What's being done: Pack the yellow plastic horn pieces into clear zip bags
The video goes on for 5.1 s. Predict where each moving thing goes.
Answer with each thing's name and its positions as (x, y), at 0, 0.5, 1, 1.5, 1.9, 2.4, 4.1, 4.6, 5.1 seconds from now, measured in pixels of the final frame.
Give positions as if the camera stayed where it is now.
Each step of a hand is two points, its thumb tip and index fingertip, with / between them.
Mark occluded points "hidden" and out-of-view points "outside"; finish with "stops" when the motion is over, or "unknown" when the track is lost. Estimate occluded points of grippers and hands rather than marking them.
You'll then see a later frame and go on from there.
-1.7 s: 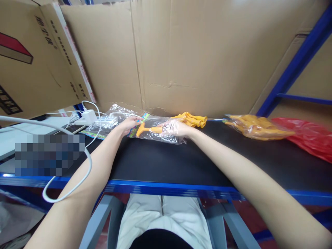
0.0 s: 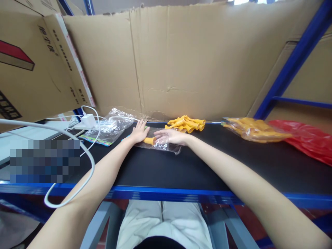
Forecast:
yellow plastic horn piece: hidden (179, 122) (181, 110) (176, 132) (166, 134) (158, 134) (158, 134) (151, 130) (151, 130)
right hand: (159, 142)/(153, 135) (181, 125)/(178, 122) (185, 113)/(187, 110) (181, 134)/(181, 132) (172, 137)/(172, 137) (170, 140)/(165, 134) (166, 148)/(160, 145) (170, 145)/(162, 141) (184, 130)/(177, 127)

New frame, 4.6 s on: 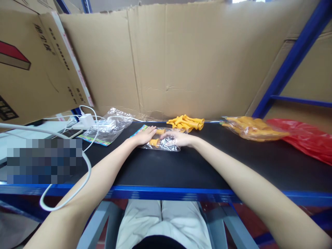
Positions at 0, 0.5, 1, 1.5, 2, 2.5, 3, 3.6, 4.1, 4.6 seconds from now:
yellow plastic horn piece: hidden hidden (179, 128) (182, 127) (184, 122) (181, 122) (175, 136) (176, 133) (169, 132) (166, 134)
right hand: (168, 144)/(161, 140) (183, 129)/(176, 126) (178, 134)/(174, 126) (178, 132)/(180, 129) (184, 123)/(185, 119) (177, 116)/(182, 111) (173, 139)/(167, 131) (182, 135)/(183, 136) (174, 133)/(176, 134) (170, 137)/(172, 137)

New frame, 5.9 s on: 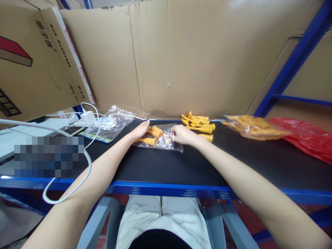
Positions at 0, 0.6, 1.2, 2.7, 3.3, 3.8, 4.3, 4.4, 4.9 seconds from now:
yellow plastic horn piece: (203, 137) (203, 137) (203, 137) (171, 128) (163, 134) (156, 134) (153, 133) (153, 133) hidden
left hand: (149, 120)/(151, 122) (145, 117)/(148, 120) (151, 127)/(150, 122) (146, 125)/(145, 120) (147, 120)/(146, 116) (146, 119)/(150, 124) (144, 119)/(145, 117) (145, 120)/(145, 116) (151, 124)/(151, 120)
right hand: (171, 136)/(173, 138) (166, 139)/(166, 135) (168, 136)/(166, 134) (175, 125)/(176, 122) (169, 133)/(169, 130) (171, 136)/(169, 134) (169, 137)/(164, 136) (171, 135)/(166, 134) (189, 134)/(188, 132)

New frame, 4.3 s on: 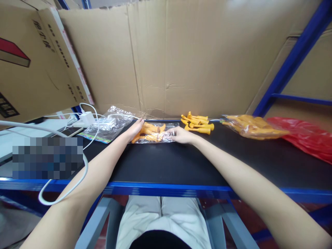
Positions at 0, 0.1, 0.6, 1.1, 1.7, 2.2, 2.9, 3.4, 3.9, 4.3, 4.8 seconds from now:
clear zip bag with colorful header: (155, 133) (155, 132) (157, 132) (157, 132) (157, 132) (156, 131) (160, 134) (161, 134) (160, 136) (162, 143) (165, 145)
yellow plastic horn piece: hidden hidden (189, 128) (186, 117) (174, 122) (169, 127) (161, 132) hidden hidden hidden hidden
left hand: (143, 120)/(144, 117) (144, 120)/(144, 116) (150, 124)/(151, 120) unknown
right hand: (168, 137)/(163, 136) (170, 134)/(166, 134) (188, 133)/(187, 131) (185, 120)/(181, 110) (183, 121)/(179, 118) (175, 123)/(177, 128) (171, 137)/(170, 134) (174, 121)/(175, 127) (175, 124)/(177, 125) (179, 122)/(179, 123) (180, 128)/(187, 131)

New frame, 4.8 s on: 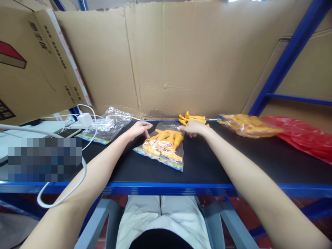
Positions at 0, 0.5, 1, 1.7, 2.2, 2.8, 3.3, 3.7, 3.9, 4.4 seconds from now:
clear zip bag with colorful header: (163, 145) (162, 146) (160, 146) (160, 147) (162, 150) (163, 150) (162, 146) (158, 146) (157, 146) (159, 151)
left hand: (152, 126)/(153, 126) (152, 129)/(148, 123) (148, 129)/(145, 124) (151, 129)/(149, 124) (154, 129)/(152, 130) (150, 134)/(151, 132) (141, 133)/(147, 137) (144, 133)/(148, 136) (145, 131)/(149, 134) (150, 126)/(155, 129)
right hand: (178, 128)/(185, 131) (174, 129)/(173, 129) (174, 128)/(175, 129) (174, 128)/(174, 128) (173, 129)/(173, 129) (176, 133)/(174, 131) (179, 133)/(177, 135) (170, 128)/(179, 139) (168, 133)/(178, 137) (171, 131)/(169, 136)

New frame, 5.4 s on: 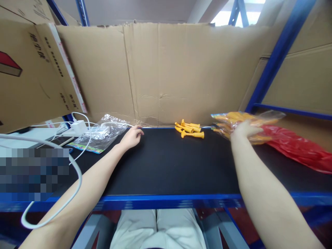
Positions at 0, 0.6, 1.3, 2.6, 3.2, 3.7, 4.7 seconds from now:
clear zip bag with colorful header: (101, 133) (101, 133) (115, 132) (148, 131) (148, 131) (148, 131) (141, 135)
yellow plastic horn piece: (193, 134) (193, 134) (193, 134) (193, 134) (193, 134) (190, 136) (181, 140)
left hand: (140, 134)/(144, 136) (141, 136)/(145, 136) (138, 138)/(133, 133) (144, 139)/(145, 134) (150, 141)/(144, 134) (148, 141)/(142, 133) (139, 136)/(135, 138)

